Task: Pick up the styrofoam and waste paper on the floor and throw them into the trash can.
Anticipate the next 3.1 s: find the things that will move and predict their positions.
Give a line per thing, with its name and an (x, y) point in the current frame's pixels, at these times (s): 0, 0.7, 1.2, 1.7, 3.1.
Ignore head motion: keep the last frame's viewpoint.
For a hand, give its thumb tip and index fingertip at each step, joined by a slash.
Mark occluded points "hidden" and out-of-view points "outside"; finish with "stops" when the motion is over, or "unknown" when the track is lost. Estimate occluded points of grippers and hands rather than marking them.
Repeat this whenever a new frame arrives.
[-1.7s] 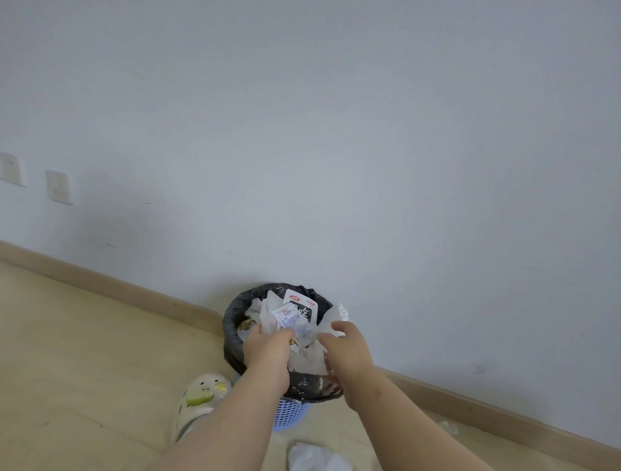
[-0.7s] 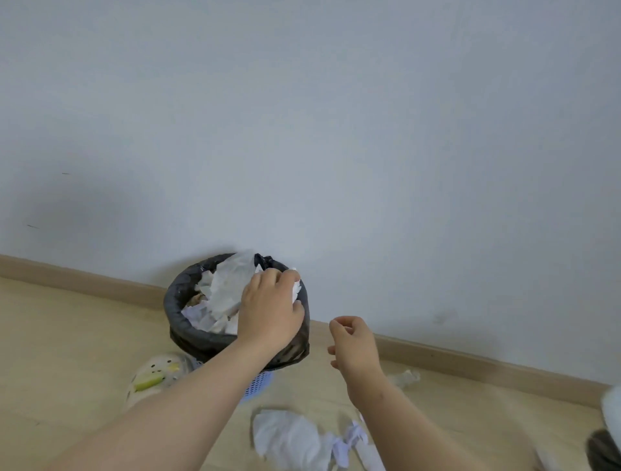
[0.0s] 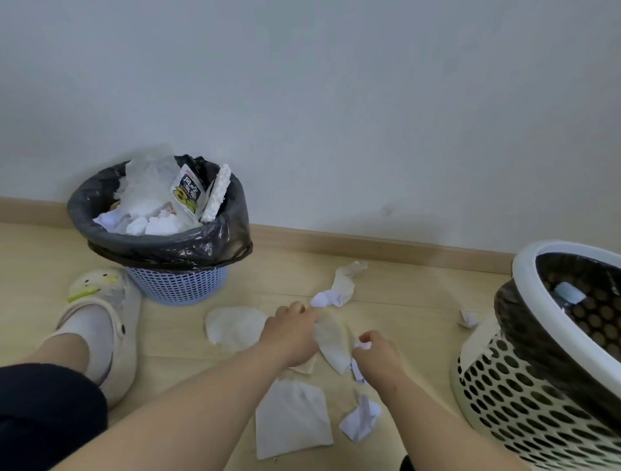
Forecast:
large crumpled lavender paper: (360, 361) (360, 361) (360, 361) (391, 368) (333, 379)
tiny white paper scrap: (469, 319) (469, 319) (457, 317) (420, 357) hidden
left hand: (310, 332)/(315, 315) (379, 379)/(378, 332) (385, 378)/(393, 324) (368, 381)/(378, 350) (303, 388)/(316, 364)
right hand: (358, 351)/(359, 338) (454, 369)/(460, 362) (449, 330)/(455, 317) (419, 375)/(410, 363) (379, 388)/(368, 389)

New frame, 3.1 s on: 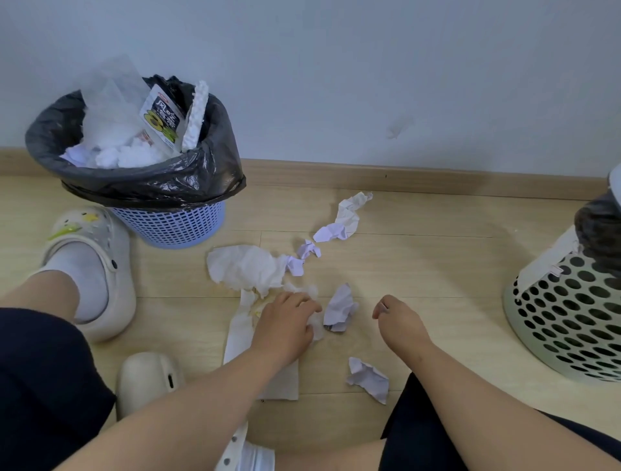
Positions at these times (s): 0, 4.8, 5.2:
crumpled lavender paper scrap: (329, 232) (306, 261) (303, 247)
crumpled lavender paper scrap: (293, 264) (285, 301) (293, 285)
large crumpled lavender paper: (340, 308) (394, 344) (377, 318)
left hand: (310, 317)/(322, 295) (298, 269)/(296, 267) (302, 258)/(292, 252)

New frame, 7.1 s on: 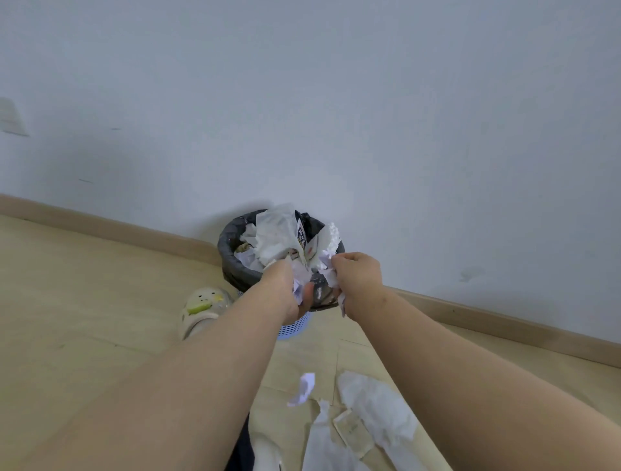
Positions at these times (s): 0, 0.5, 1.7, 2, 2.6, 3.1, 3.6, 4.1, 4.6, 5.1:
crumpled lavender paper scrap: (321, 284) (282, 278) hidden hidden (271, 258) (271, 258) (271, 258) (271, 258) hidden hidden
crumpled lavender paper scrap: (331, 364) (319, 443) (319, 443) (319, 443) (319, 443) (310, 423) (332, 385) (366, 308) (283, 248) (305, 254)
crumpled lavender paper scrap: (373, 331) (378, 370) (378, 370) (378, 370) (378, 370) (374, 370) (402, 370) (380, 314) (287, 254) (308, 259)
large crumpled lavender paper: (329, 270) (327, 263) (293, 258) (305, 261) stops
right hand: (327, 261)/(326, 265) (317, 252)/(327, 256) (295, 252)/(290, 261) (342, 245)/(334, 235) (407, 384)/(396, 369) (381, 382)/(374, 380) (411, 372)/(401, 354) (376, 317)/(380, 317) (324, 280)/(314, 274) (365, 337)/(357, 330)

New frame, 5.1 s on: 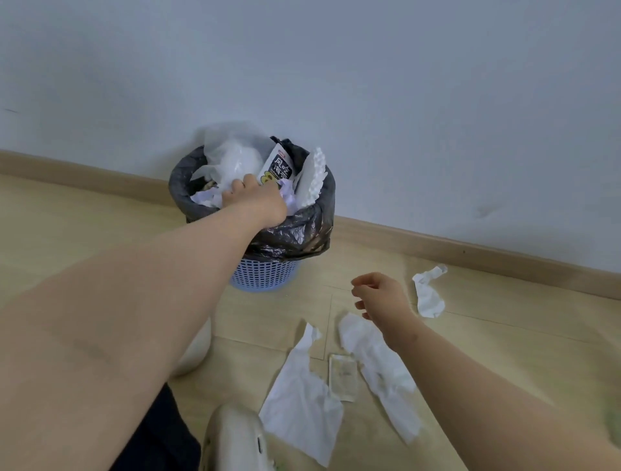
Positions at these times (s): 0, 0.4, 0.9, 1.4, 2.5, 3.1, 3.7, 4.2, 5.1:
twisted white paper strip: (428, 292) (428, 292) (428, 292) (428, 292) (432, 287) (458, 388) (475, 424) (338, 381) (369, 372)
small white tissue strip: (400, 414) (400, 414) (400, 414) (400, 414) (400, 414) (400, 414) (400, 414) (372, 424) (357, 375)
left hand: (275, 202)/(266, 187) (283, 194)/(267, 175) (297, 198)/(286, 176) (300, 199)/(302, 171) (338, 392)/(346, 340) (340, 377)/(346, 339) (426, 438)/(429, 381) (310, 371)/(309, 382) (354, 355)/(357, 365)
right hand: (360, 289)/(350, 282) (421, 317)/(415, 307) (417, 334)/(410, 318) (408, 322)/(416, 302) (421, 320)/(422, 292) (446, 399)/(444, 406) (408, 403)/(402, 400) (385, 432)/(367, 403) (386, 387)/(381, 354)

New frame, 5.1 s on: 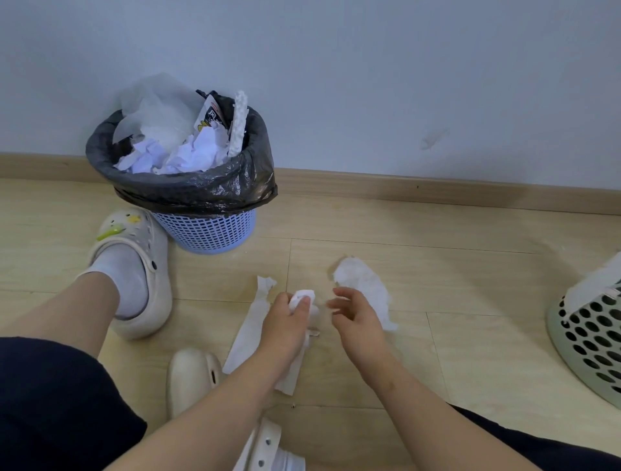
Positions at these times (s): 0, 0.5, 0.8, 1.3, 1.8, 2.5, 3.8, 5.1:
flat white tissue sheet: (262, 340) (277, 348) (282, 339) (264, 319) (270, 362) (263, 317) (185, 126) hidden
large crumpled white tissue: (364, 288) (373, 316) (340, 305) (323, 301) (324, 326) (322, 324) (225, 132) hidden
small clear plastic tray: (306, 314) (306, 314) (306, 314) (306, 314) (320, 314) hidden hidden hidden
left hand: (304, 292)/(308, 301) (272, 336)/(260, 322) (265, 326)/(265, 315) (245, 299)/(255, 295) (269, 329)/(272, 327) (253, 300)/(259, 290) (182, 124)/(187, 98) outside
right hand: (336, 315)/(330, 288) (364, 332)/(364, 332) (342, 305)/(346, 312) (311, 314)/(312, 295) (318, 343)/(323, 310) (322, 332)/(324, 319) (234, 131)/(234, 105) outside

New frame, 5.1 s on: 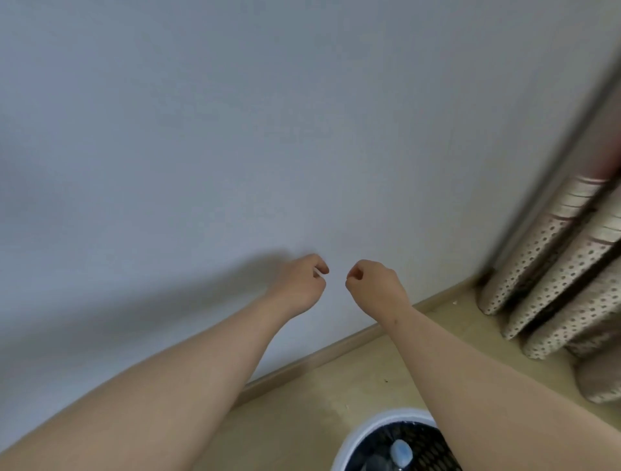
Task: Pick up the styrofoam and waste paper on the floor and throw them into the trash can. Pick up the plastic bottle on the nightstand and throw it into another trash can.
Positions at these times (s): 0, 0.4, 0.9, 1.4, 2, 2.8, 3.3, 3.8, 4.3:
left hand: (316, 277)/(328, 272) (406, 231)/(418, 227) (460, 190)/(468, 189) (521, 169)/(537, 170) unknown
right hand: (357, 276)/(349, 278) (437, 237)/(427, 239) (490, 190)/(486, 197) (608, 169)/(598, 174) unknown

